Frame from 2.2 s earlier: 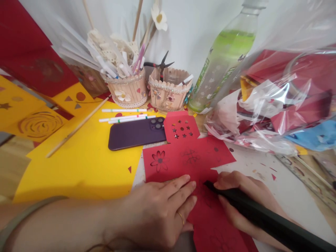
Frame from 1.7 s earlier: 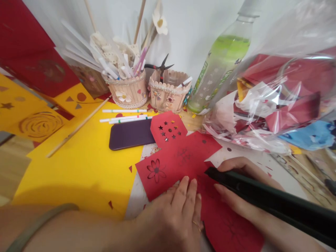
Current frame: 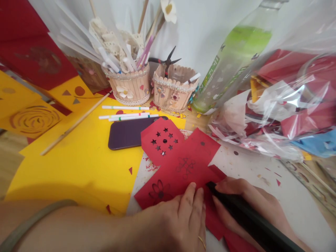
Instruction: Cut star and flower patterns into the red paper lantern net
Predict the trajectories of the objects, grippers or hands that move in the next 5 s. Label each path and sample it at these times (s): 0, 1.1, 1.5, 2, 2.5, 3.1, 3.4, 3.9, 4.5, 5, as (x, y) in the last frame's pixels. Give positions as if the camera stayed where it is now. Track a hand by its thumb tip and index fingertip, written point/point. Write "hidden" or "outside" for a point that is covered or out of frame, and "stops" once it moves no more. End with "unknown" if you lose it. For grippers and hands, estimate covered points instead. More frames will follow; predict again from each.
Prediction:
red paper lantern net: (193, 176) (193, 176) (193, 176) (193, 176) (194, 176) (194, 177) (200, 180) (205, 181) (202, 179) (203, 179)
dark green craft knife: (252, 220) (250, 222) (252, 224) (252, 225) (253, 227) (258, 226) (296, 223) (277, 240) (267, 236) (261, 236)
left hand: (194, 219)/(204, 204) (192, 217)/(204, 203) (193, 216)/(204, 204) (193, 216)/(203, 204) (191, 217)/(204, 206) (196, 220)/(205, 205) (196, 230)/(206, 210) (192, 205)/(196, 199) stops
right hand: (219, 194)/(220, 196) (220, 194)/(220, 199) (221, 195)/(221, 200) (223, 197)/(222, 202) (223, 197)/(223, 204) (226, 196)/(227, 200) (245, 196)/(247, 195) (224, 196)/(225, 201) (218, 195)/(219, 200) (218, 200)/(219, 205)

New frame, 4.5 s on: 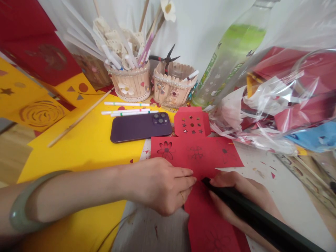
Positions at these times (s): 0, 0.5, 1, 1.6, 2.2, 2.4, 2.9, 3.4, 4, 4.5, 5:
dark green craft knife: (257, 218) (252, 219) (250, 220) (249, 220) (285, 203) (277, 216) (267, 214) (256, 213) (248, 216) (247, 217) (251, 219)
left hand: (188, 191)/(192, 188) (189, 190)/(193, 187) (191, 190)/(194, 186) (188, 190)/(192, 188) (186, 199)/(194, 191) (191, 216)/(200, 198) (192, 217)/(202, 198) (192, 218)/(201, 198) (190, 211)/(200, 197) (191, 215)/(201, 198) (187, 209)/(201, 194)
right hand: (214, 185)/(214, 188) (214, 190)/(214, 192) (217, 191)/(218, 196) (219, 194)/(220, 201) (234, 177)/(240, 178) (225, 181)/(230, 182) (220, 183)/(221, 183) (219, 186)/(221, 187) (217, 190)/(220, 198) (217, 191)/(221, 198) (218, 192)/(223, 196)

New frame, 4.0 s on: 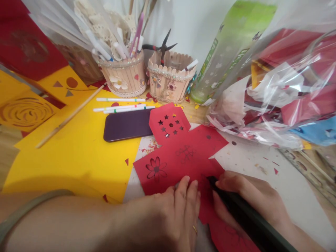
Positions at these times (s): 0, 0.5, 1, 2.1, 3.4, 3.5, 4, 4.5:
red paper lantern net: (194, 169) (194, 169) (194, 168) (197, 170) (194, 177) stops
dark green craft knife: (251, 217) (251, 218) (254, 220) (298, 195) (303, 233) (301, 231) (281, 226) (271, 225)
left hand: (189, 211)/(200, 196) (190, 215)/(201, 197) (186, 208)/(201, 193) (191, 219)/(200, 196) (223, 235)/(207, 202) (210, 216)/(208, 200) (208, 209)/(211, 200) (209, 207)/(210, 197)
right hand: (218, 189)/(221, 198) (217, 189)/(222, 197) (219, 191)/(224, 196) (234, 173)/(242, 171) (227, 187)/(226, 188) (228, 187)/(227, 187) (228, 187)/(227, 189) (228, 188)/(227, 193)

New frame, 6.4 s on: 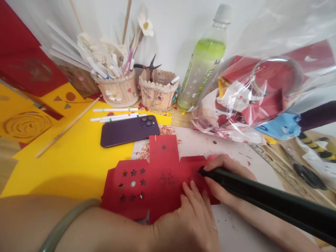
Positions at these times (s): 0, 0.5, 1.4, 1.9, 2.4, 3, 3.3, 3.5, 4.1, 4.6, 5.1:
dark green craft knife: (265, 200) (249, 198) (232, 197) (230, 197) (231, 198) (253, 178) (250, 192) (246, 192) (243, 196) (245, 199) (246, 202)
left hand: (205, 211)/(207, 192) (194, 201)/(197, 190) (196, 201)/(198, 189) (194, 199)/(198, 188) (194, 198)/(197, 189) (195, 205)/(198, 193) (198, 217)/(198, 197) (197, 216)/(198, 197) (196, 213)/(198, 198) (196, 209)/(199, 199) (191, 206)/(198, 199)
right hand: (208, 173)/(207, 173) (206, 173)/(206, 175) (205, 177)/(204, 179) (205, 178)/(205, 180) (205, 180)/(207, 182) (216, 168)/(220, 166) (208, 175)/(208, 177) (211, 176)/(208, 178) (208, 179)/(206, 181) (209, 183)/(210, 186) (210, 186)/(213, 188)

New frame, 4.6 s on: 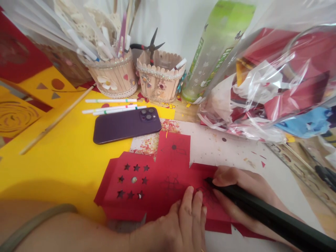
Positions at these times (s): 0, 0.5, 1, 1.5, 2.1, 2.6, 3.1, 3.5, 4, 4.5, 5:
dark green craft knife: (267, 213) (268, 217) (271, 218) (293, 189) (260, 209) (248, 206) (243, 207) (242, 208) (239, 213) (257, 214) outside
left hand: (202, 217)/(205, 204) (196, 212)/(204, 205) (201, 219)/(205, 205) (192, 219)/(205, 208) (205, 219)/(208, 201) (204, 227)/(204, 204) (204, 225)/(205, 201) (203, 222)/(205, 201) (203, 222)/(204, 202) (203, 225)/(205, 204) (192, 237)/(206, 214)
right hand: (218, 188)/(221, 193) (219, 192)/(225, 197) (221, 190)/(226, 197) (234, 168)/(241, 167) (210, 179)/(211, 181) (209, 181)/(210, 181) (208, 183)/(210, 185) (210, 185)/(212, 191) (212, 185)/(217, 200) (215, 185)/(218, 188) (254, 149)/(256, 141)

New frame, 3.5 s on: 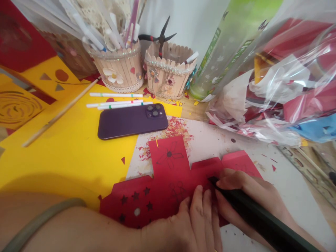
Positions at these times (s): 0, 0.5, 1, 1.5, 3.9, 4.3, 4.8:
red paper lantern net: (186, 187) (186, 186) (185, 188) (188, 188) (228, 193) (273, 219) hidden
dark green craft knife: (256, 216) (253, 220) (274, 223) outside hidden hidden hidden
left hand: (210, 225)/(212, 204) (209, 226)/(211, 204) (210, 229)/(212, 207) (199, 241)/(213, 218) (208, 241)/(206, 228) (247, 239)/(231, 241) unknown
right hand: (219, 188)/(223, 195) (222, 188)/(228, 205) (224, 188)/(229, 193) (269, 153)/(271, 144) unknown

